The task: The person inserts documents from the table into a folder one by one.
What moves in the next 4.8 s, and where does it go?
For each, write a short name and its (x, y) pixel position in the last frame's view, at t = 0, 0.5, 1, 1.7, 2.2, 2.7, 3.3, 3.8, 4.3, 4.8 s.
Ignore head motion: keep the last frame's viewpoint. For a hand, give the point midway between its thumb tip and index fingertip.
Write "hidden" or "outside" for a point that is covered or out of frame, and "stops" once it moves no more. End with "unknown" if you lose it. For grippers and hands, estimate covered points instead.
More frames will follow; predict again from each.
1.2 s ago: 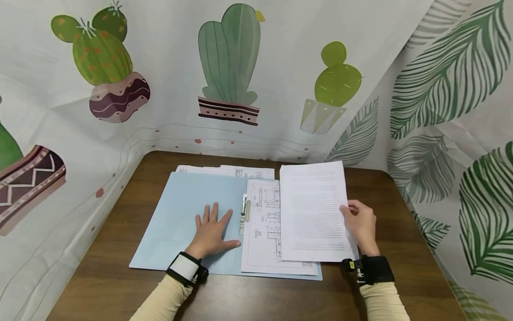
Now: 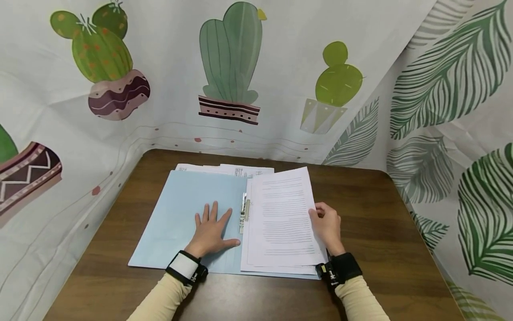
right hand: (307, 208) (303, 210) (302, 213) (303, 218) (304, 217) (291, 221) (282, 234) stops

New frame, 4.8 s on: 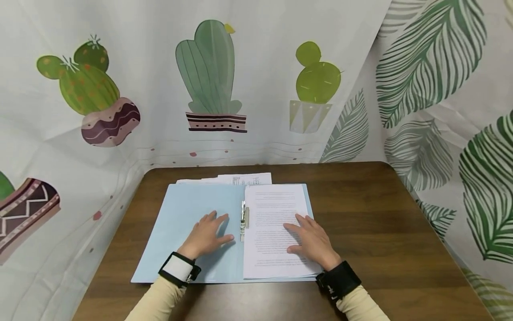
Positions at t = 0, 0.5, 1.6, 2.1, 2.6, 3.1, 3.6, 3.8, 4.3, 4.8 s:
technical drawing sheet with one red stamp: (196, 181) (196, 181) (196, 181) (196, 181) (196, 181) (202, 183) (202, 182) (204, 178) (193, 175) (188, 159)
left hand: (226, 226) (216, 201) (183, 179) (185, 181) (184, 184) (183, 184) (181, 182) (179, 177) (175, 158) (163, 131)

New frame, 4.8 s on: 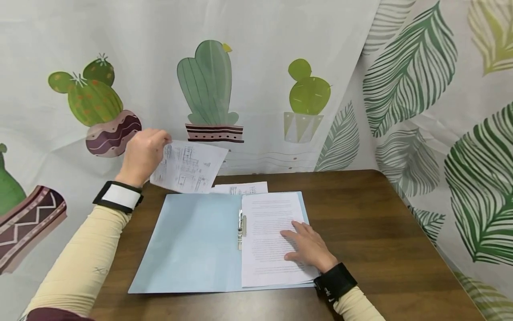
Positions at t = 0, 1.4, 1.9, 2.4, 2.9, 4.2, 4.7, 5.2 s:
technical drawing sheet with one red stamp: (188, 167) (252, 195) (266, 200) (283, 208) (284, 221) (275, 235) stops
left hand: (165, 140) (211, 157) (217, 159) (215, 186) (215, 212) (222, 239) stops
right hand: (280, 245) (290, 217) (300, 221) (310, 227) (310, 237) (302, 247) stops

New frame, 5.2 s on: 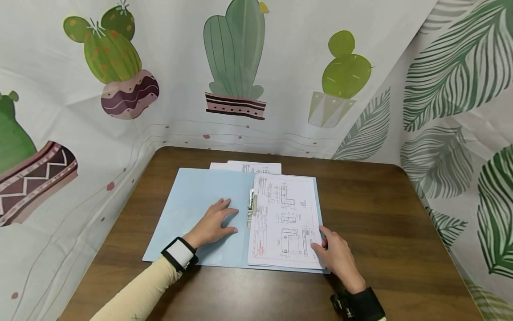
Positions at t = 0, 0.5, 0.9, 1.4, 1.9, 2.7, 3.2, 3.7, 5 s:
right hand: (313, 236) (313, 237) (317, 230) (322, 190) (303, 161) (279, 163) (276, 164) (274, 170) (278, 151)

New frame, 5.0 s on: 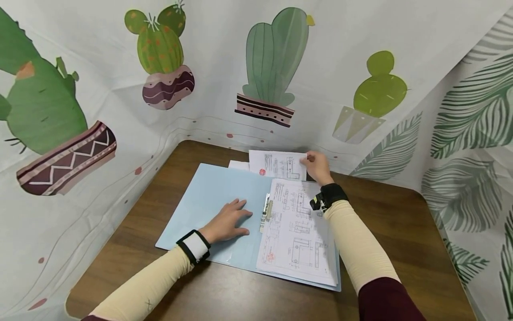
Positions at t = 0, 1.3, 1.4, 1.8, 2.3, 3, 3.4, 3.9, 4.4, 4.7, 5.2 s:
technical drawing sheet with many red stamps: (278, 166) (318, 145) (321, 144) (342, 143) (357, 155) (357, 178) (345, 198) (329, 216) (317, 223) (312, 226) (302, 228)
right hand: (298, 159) (348, 115) (353, 115) (376, 116) (400, 124) (398, 148) (381, 163) (358, 179) (342, 187) (335, 189) (329, 191)

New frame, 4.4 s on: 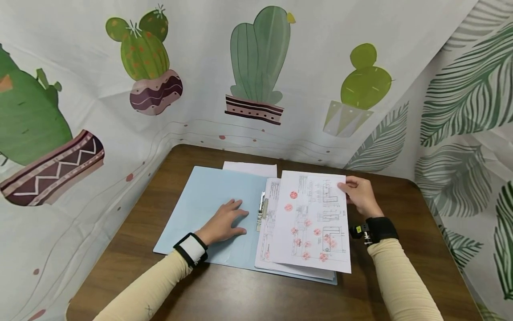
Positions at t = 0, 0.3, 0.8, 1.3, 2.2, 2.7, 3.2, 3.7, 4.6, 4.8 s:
technical drawing sheet with many red stamps: (312, 219) (307, 223) (298, 226) stops
right hand: (335, 182) (328, 184) (322, 187) (318, 188) (316, 189) (317, 188) (313, 199) (303, 225) stops

